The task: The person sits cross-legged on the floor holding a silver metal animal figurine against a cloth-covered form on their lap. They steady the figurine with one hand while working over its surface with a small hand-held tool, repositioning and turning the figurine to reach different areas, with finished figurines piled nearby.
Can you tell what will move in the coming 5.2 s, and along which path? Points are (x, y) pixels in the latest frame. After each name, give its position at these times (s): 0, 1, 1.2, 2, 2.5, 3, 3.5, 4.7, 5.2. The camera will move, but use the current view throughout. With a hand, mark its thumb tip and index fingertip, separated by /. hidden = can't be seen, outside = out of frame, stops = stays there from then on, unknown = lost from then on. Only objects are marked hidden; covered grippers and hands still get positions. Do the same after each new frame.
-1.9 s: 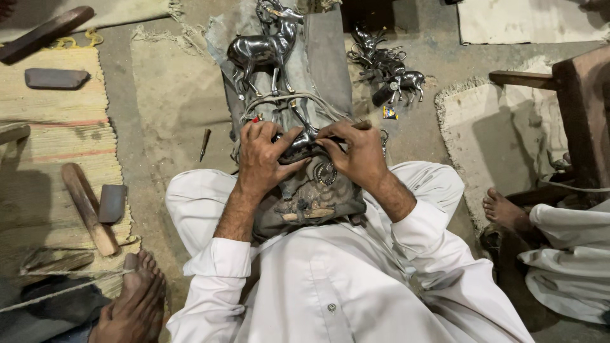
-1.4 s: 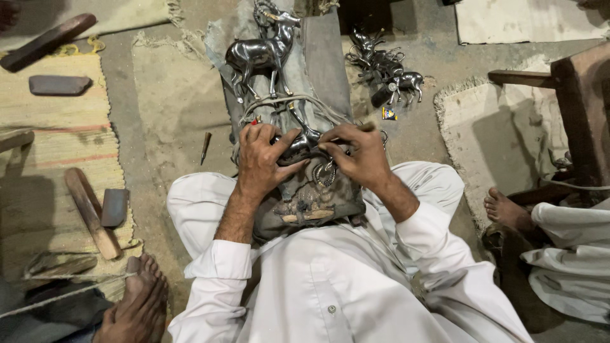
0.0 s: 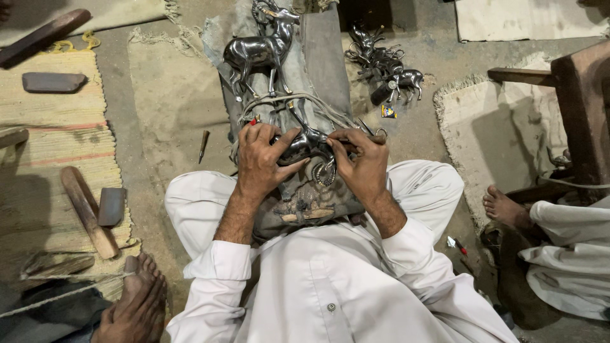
small wooden-handled hand tool: (364, 140) (365, 141) (364, 144) (366, 119) (357, 117) (356, 118) (357, 121) stops
right hand: (330, 140)/(332, 135) (332, 139)/(334, 133) (332, 141)/(333, 136) (335, 138)/(335, 134) (329, 139)/(330, 133) (336, 144)/(334, 140) (340, 148)/(336, 143) (323, 132)/(325, 126) (328, 141)/(328, 136)

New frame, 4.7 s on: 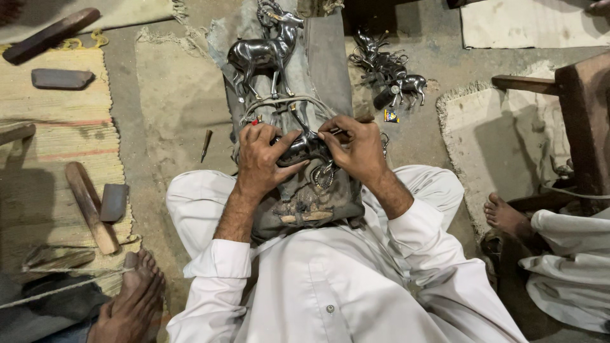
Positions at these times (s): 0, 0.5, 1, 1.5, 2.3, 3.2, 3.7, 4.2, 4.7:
silver horned animal figurine: (304, 147) (304, 147) (302, 147) (286, 149) stops
small wooden-handled hand tool: (351, 125) (354, 128) (358, 127) (327, 142) (331, 147) (337, 137) (329, 138) (329, 139) (332, 146)
left hand: (305, 163)/(297, 132) (305, 162)/(297, 132) (307, 165)/(291, 129) (301, 158)/(280, 128) (303, 160)/(285, 132) (304, 163)/(279, 128) stops
right hand: (321, 135)/(323, 129) (325, 144)/(326, 139) (327, 140)/(325, 133) (296, 144)/(300, 138) (301, 154)/(301, 147) (305, 141)/(307, 136) (298, 141)/(301, 136) (299, 144)/(303, 139) (303, 154)/(303, 148)

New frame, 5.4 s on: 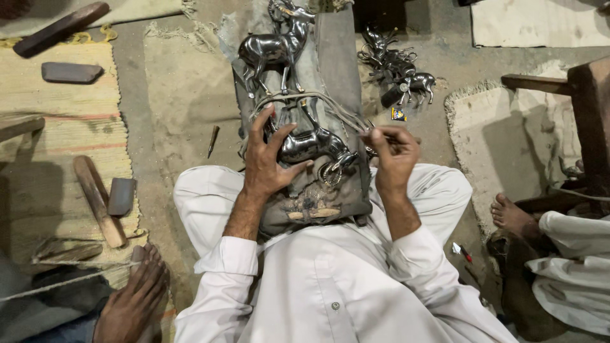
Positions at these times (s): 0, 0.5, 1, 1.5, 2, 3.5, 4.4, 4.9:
silver horned animal figurine: (310, 146) (277, 166) (188, 125) (194, 118) (193, 129) stops
silver horned animal figurine: (274, 49) (274, 49) (274, 49) (274, 49) (275, 43) (310, 133) stops
small wooden-handled hand tool: (397, 139) (378, 163) (367, 165) (367, 165) (362, 173) (378, 130) stops
small red-tipped item: (241, 131) (215, 145) hidden hidden hidden hidden hidden hidden
left hand: (311, 164)/(292, 127) (284, 182)/(243, 154) (197, 110)/(148, 117) (197, 118)/(164, 109) (277, 55)/(252, 12) (279, 136)/(296, 107) stops
right hand: (375, 130)/(374, 131) (363, 150)/(360, 158) (357, 153)/(356, 160) (356, 153)/(355, 162) (339, 172)/(341, 176) (348, 130)/(349, 125) (347, 133)/(347, 128) (346, 136)/(347, 131)

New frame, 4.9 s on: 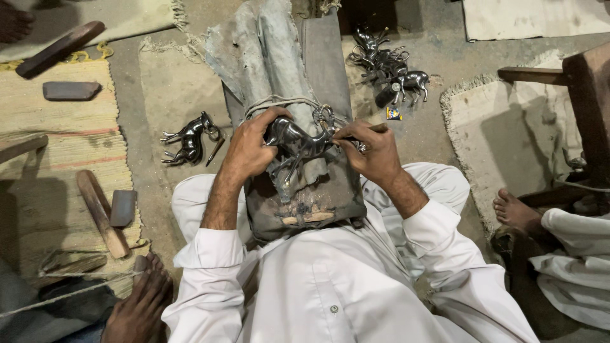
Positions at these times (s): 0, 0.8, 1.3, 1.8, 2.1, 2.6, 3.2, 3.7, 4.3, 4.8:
small wooden-handled hand tool: (367, 131) (361, 133) (353, 95) (367, 120) (360, 108) (357, 106) (360, 116) (360, 131) (360, 143) (358, 141)
left hand: (270, 146)/(287, 116) (276, 151)/(284, 116) (315, 167)/(299, 142) (312, 166)/(294, 132) (309, 168)/(293, 133) (308, 168)/(294, 135) stops
right hand: (336, 140)/(337, 135) (338, 135)/(333, 137) (323, 106)/(324, 101) (335, 122)/(335, 116) (328, 116)/(326, 111) (326, 114)/(325, 112) (330, 125)/(329, 121) (330, 134)/(329, 131) (330, 145)/(329, 143) (335, 155)/(332, 152)

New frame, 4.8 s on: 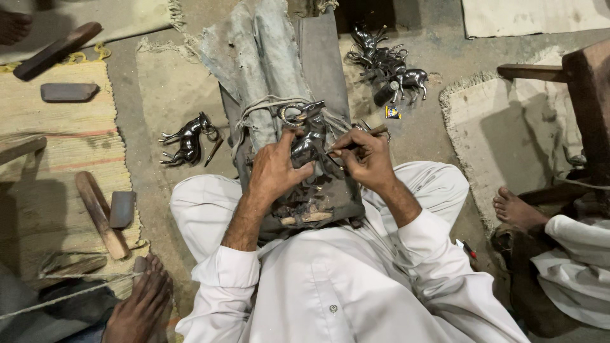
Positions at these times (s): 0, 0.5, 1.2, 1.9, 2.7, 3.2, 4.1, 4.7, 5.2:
small wooden-handled hand tool: (366, 136) (367, 117) (366, 128) (363, 142) (352, 144) (355, 113) (357, 135) stops
left hand: (311, 167)/(298, 131) (312, 165)/(299, 131) (310, 167)/(298, 134) (310, 166)/(297, 133) (266, 125)/(251, 115) (277, 130)/(276, 110) (276, 129)/(273, 118) stops
right hand: (342, 151)/(338, 148) (333, 120)/(332, 115) (333, 131)/(332, 127) (333, 149)/(330, 145) (328, 150)/(330, 136) (326, 125)/(330, 107) (326, 134)/(326, 130) (324, 140)/(323, 136) (330, 147)/(325, 143)

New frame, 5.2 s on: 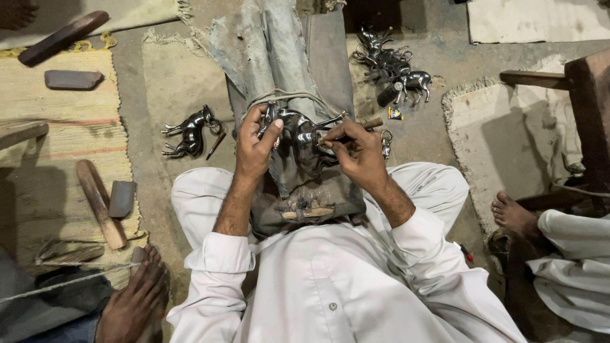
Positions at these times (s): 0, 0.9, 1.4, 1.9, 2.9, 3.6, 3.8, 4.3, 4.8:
silver horned animal figurine: (300, 134) (300, 134) (302, 134) (300, 135) (301, 135) (301, 134) (301, 135) (301, 138) (299, 164)
small wooden-handled hand tool: (360, 129) (353, 130) (359, 126) (360, 137) (360, 137) (351, 132) (350, 133) (382, 141) (357, 124)
left hand: (281, 119)/(279, 111) (280, 120)/(278, 109) (280, 120)/(278, 108) (281, 123)/(278, 109) (279, 120)/(279, 112) (280, 121)/(280, 110) (281, 120)/(281, 110) (275, 120)/(273, 117) (288, 172)/(272, 152)
right hand: (333, 143)/(328, 139) (337, 153)/(331, 148) (340, 145)/(332, 141) (326, 132)/(328, 125) (331, 147)/(327, 143) (332, 155)/(327, 150) (333, 157)/(327, 152) (353, 144)/(352, 143) (319, 133)/(321, 128)

